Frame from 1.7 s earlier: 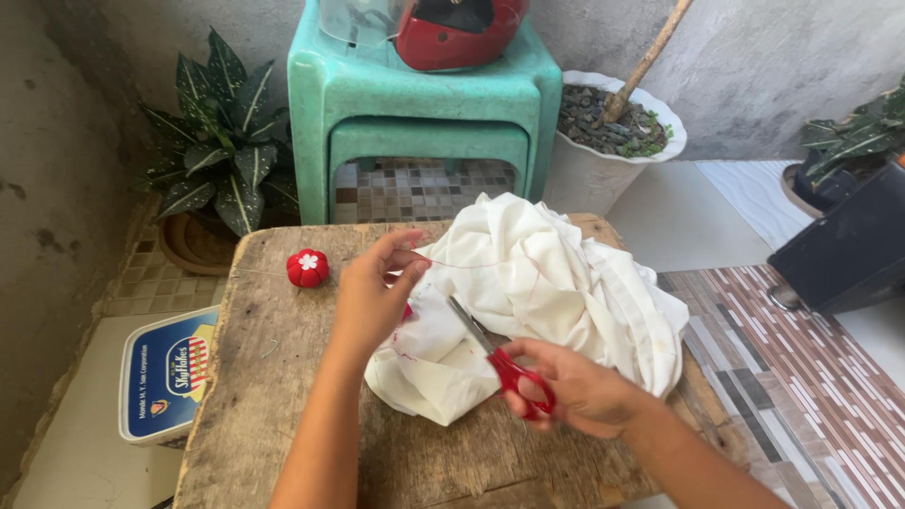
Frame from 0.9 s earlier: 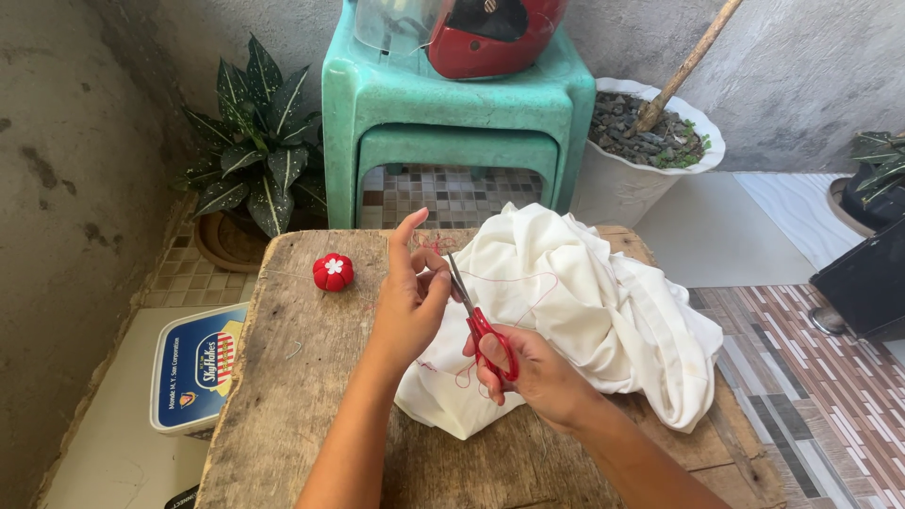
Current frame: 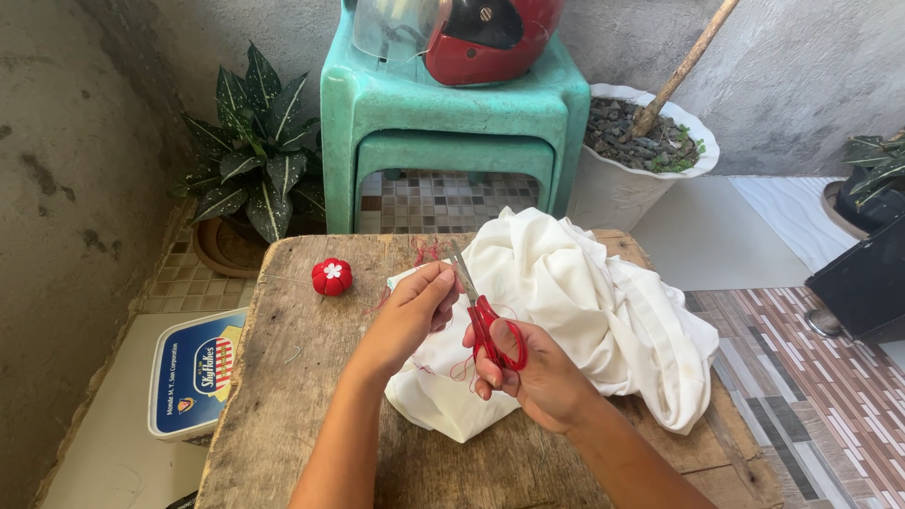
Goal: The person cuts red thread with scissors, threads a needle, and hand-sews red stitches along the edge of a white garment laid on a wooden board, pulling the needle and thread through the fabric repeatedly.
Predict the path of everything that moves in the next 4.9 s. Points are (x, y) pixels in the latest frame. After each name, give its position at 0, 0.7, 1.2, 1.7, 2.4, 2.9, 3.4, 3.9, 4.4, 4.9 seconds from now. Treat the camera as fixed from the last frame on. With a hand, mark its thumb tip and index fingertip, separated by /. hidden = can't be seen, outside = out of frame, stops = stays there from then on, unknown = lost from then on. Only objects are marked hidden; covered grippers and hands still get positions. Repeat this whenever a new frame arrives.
red-handled scissors: (481, 311) (513, 279) (479, 407) (479, 424) stops
red thread: (460, 368) (475, 322) (427, 265) (427, 276) (477, 289) (441, 287) (466, 335) (471, 360) (471, 357) (487, 363)
sewing needle: hidden hidden hidden hidden (468, 289) (427, 273) (457, 288) hidden hidden hidden
left hand: (449, 274)/(458, 292) (451, 276)/(455, 299) (372, 245)/(370, 271) (393, 250)/(388, 273) (471, 306)/(466, 285) (428, 277)/(427, 269) (454, 289)/(455, 279) (470, 317)/(476, 307) (460, 310)/(469, 297) (471, 289)/(489, 288)
right hand: (505, 317)/(471, 347) (531, 285)/(491, 305) (512, 432)/(485, 383) (441, 292)/(439, 300) (486, 278)/(481, 287) (490, 304)/(484, 301) (468, 298)/(463, 291) (478, 307)/(469, 302) (479, 299)/(473, 300) (493, 290)/(494, 289)

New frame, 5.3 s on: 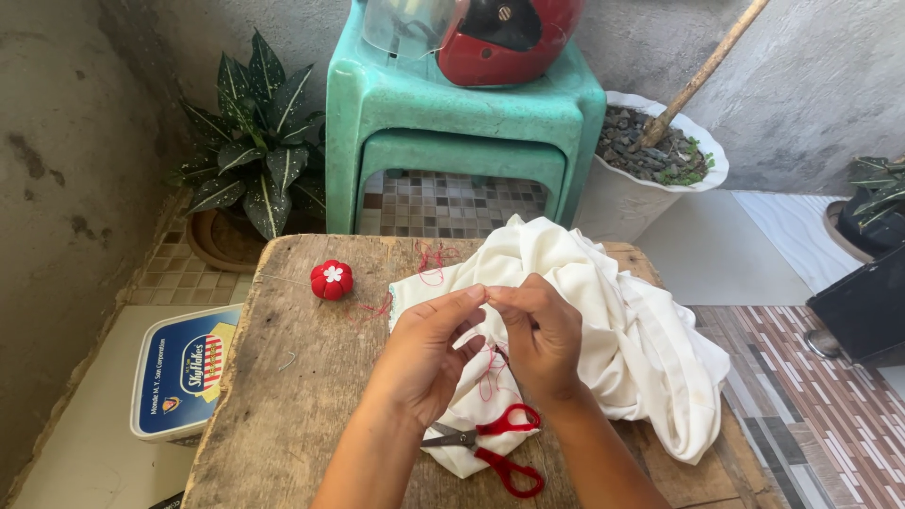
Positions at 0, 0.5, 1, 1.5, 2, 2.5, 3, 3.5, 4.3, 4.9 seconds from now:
red thread: (491, 368) (488, 363) (487, 362) (478, 355) (473, 358) (466, 356) (465, 368) (471, 376) (480, 371) (488, 381)
left hand: (472, 291)/(485, 293) (470, 292)/(485, 293) (480, 305)/(476, 296) (465, 296)/(461, 282) (480, 312)/(478, 296) (465, 308)/(463, 295) (470, 316)/(469, 298) (465, 323)/(479, 312) (475, 313)/(483, 301) (478, 312)/(488, 310)
right hand: (493, 299)/(496, 294) (490, 300)/(490, 291) (497, 300)/(498, 301) (497, 302)/(491, 296) (493, 301)/(479, 302) (485, 311)/(475, 288) (485, 306)/(477, 306) (481, 313)/(476, 309) (494, 298)/(491, 299) (497, 313)/(500, 312)

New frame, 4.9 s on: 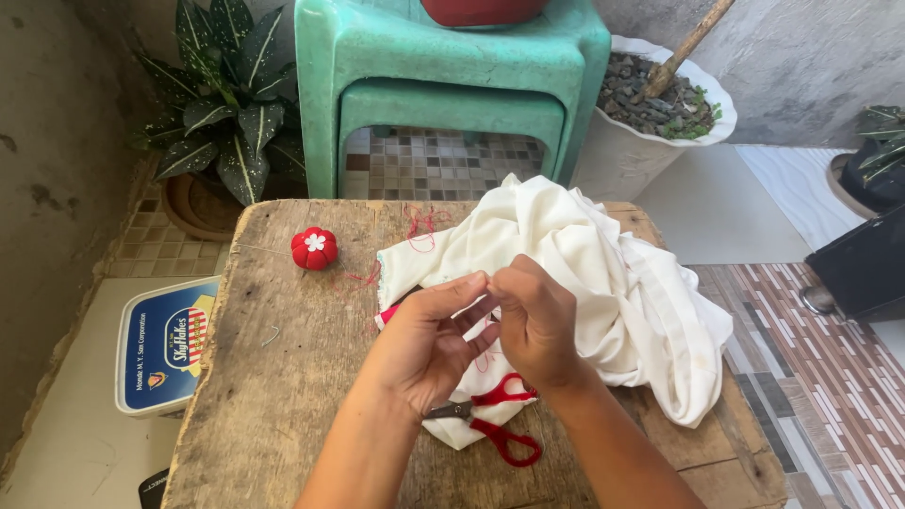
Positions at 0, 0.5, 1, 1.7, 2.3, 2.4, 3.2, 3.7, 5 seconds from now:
red thread: (484, 351) (488, 337) (480, 329) (485, 337) (472, 344) (472, 345) (474, 338) (480, 217) (463, 190)
sewing needle: hidden (482, 279) (478, 276) (479, 286) (470, 273) (469, 274) (472, 277) (546, 228) (588, 205)
left hand: (472, 279)/(483, 276) (465, 274)/(480, 274) (466, 279)/(481, 281) (465, 280)/(476, 285) (463, 269)/(466, 272) (463, 269)/(466, 271) (475, 289)/(472, 268) (330, 193)/(335, 188) (342, 177)/(355, 188)
right hand: (493, 279)/(496, 279) (488, 281)/(491, 278) (490, 284)/(491, 272) (478, 300)/(489, 271) (479, 283)/(468, 282) (482, 280)/(473, 282) (479, 272)/(474, 288) (554, 225)/(546, 240) (590, 203)/(587, 216)

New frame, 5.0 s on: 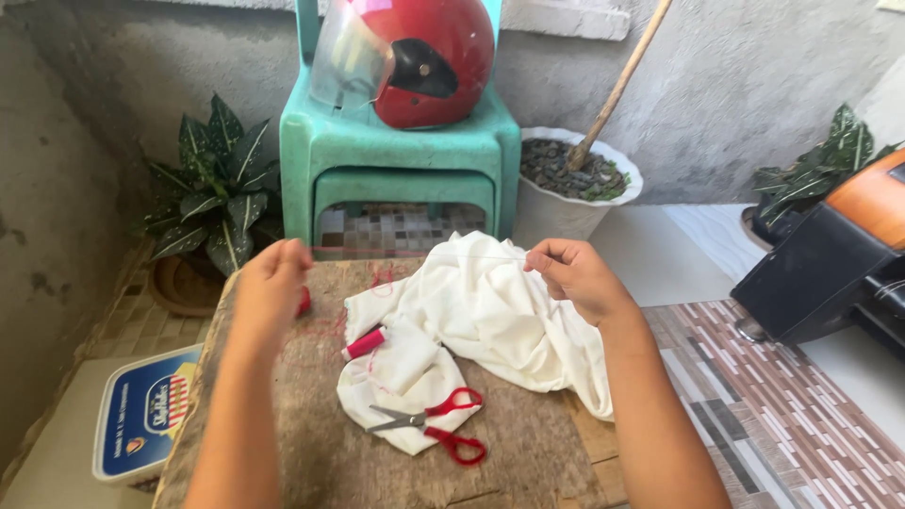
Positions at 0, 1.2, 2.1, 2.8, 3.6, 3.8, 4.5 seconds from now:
white garment: (492, 322) (489, 350) (498, 318) (498, 285) (493, 313) (496, 328) (494, 316)
red thread: (419, 253) (319, 327) (381, 284) (407, 283) (455, 269) (461, 279) (471, 266)
sewing needle: (525, 259) (442, 320) hidden hidden hidden hidden (544, 238)
left hand: (314, 249)/(326, 258) (373, 366)/(347, 376) (386, 301)/(380, 293) (379, 260)/(376, 257) (431, 273)/(427, 231) (458, 283)/(460, 281) (393, 289)/(393, 294)
right hand: (526, 257)/(525, 269) (462, 320)/(446, 320) (446, 362)/(448, 354) (438, 309)/(433, 310) (494, 261)/(487, 275) (475, 268)/(470, 281) (554, 242)/(559, 249)

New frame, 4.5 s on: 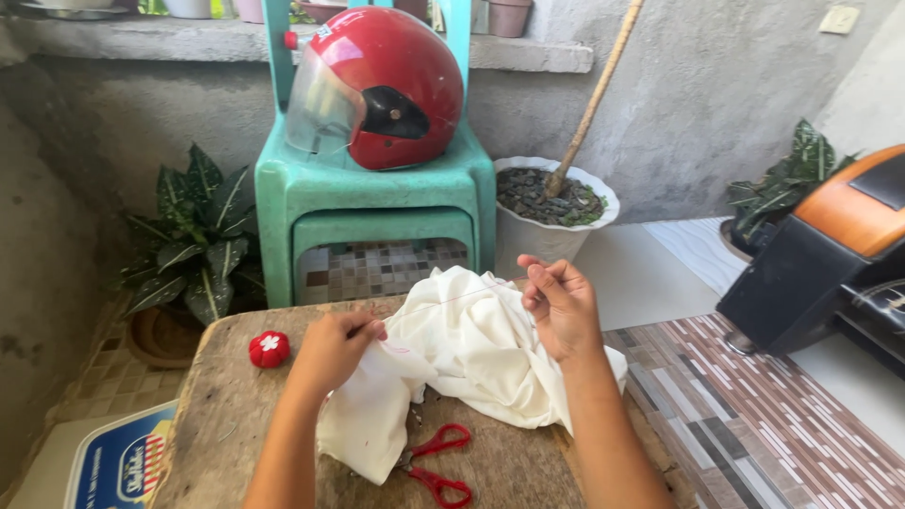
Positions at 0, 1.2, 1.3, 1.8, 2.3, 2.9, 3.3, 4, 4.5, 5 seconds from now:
white garment: (478, 351) (482, 321) (479, 312) (474, 309) (470, 305) (471, 306) (467, 306) (469, 305) (475, 302) (483, 301)
red thread: (455, 298) (452, 386) (456, 387) (459, 387) (465, 386) (468, 395) (462, 389) (454, 346) (459, 382) (465, 360)
sewing needle: (526, 266) (436, 360) (430, 362) (442, 342) (442, 349) (447, 346) (444, 336) (449, 334) (441, 335) (453, 326)
left hand: (377, 326)/(378, 331) (411, 371)/(417, 328) (418, 380)/(427, 331) (412, 353)/(408, 347) (431, 354)/(428, 352) (436, 352)/(436, 343) (431, 340)/(429, 335) (438, 344)/(437, 334) (429, 330)/(426, 318) (445, 341)/(443, 328)
right hand: (536, 270)/(542, 276) (448, 358)/(444, 356) (449, 367)/(445, 371) (455, 352)/(456, 353) (452, 358)/(455, 359) (458, 349)/(461, 350) (457, 347)/(459, 349) (455, 337)/(458, 337) (449, 348)/(450, 339) (468, 323)/(460, 327)

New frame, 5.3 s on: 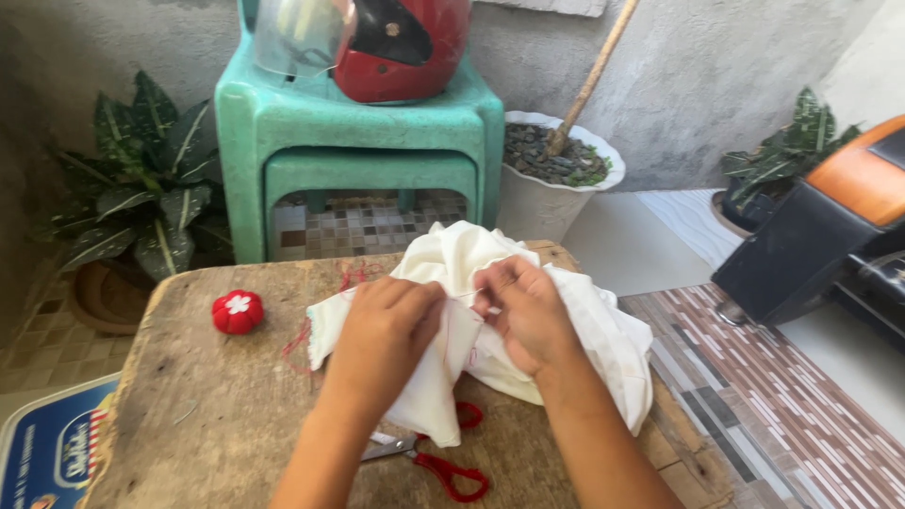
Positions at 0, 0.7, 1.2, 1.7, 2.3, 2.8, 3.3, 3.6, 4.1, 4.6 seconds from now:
white garment: (461, 308) (477, 350) (496, 321) (493, 319) (485, 344) (493, 319) (477, 348) (479, 351) (473, 335) (469, 321)
red thread: (474, 345) (430, 334) (500, 281) (492, 281) (465, 316) (513, 304) (457, 316) (455, 318) (458, 310) (453, 291)
sewing needle: (472, 293) (442, 295) (553, 254) (527, 257) (455, 292) (530, 252) (443, 299) (443, 299) (442, 288) (472, 281)
left hand: (439, 310)/(436, 293) (419, 307)/(424, 287) (418, 304)/(419, 286) (421, 305)/(422, 289) (424, 310)/(427, 295) (424, 308)/(425, 292) (430, 310)/(431, 296) (434, 312)/(434, 300) (431, 298)/(426, 285) (421, 287)/(414, 280)
right hand: (497, 269)/(493, 276) (453, 309)/(447, 301) (554, 250)/(551, 239) (532, 256)/(529, 255) (466, 294)/(462, 295) (539, 254)/(536, 245) (474, 301)/(450, 292) (473, 303)/(448, 297) (465, 295)/(456, 279) (490, 282)/(487, 264)

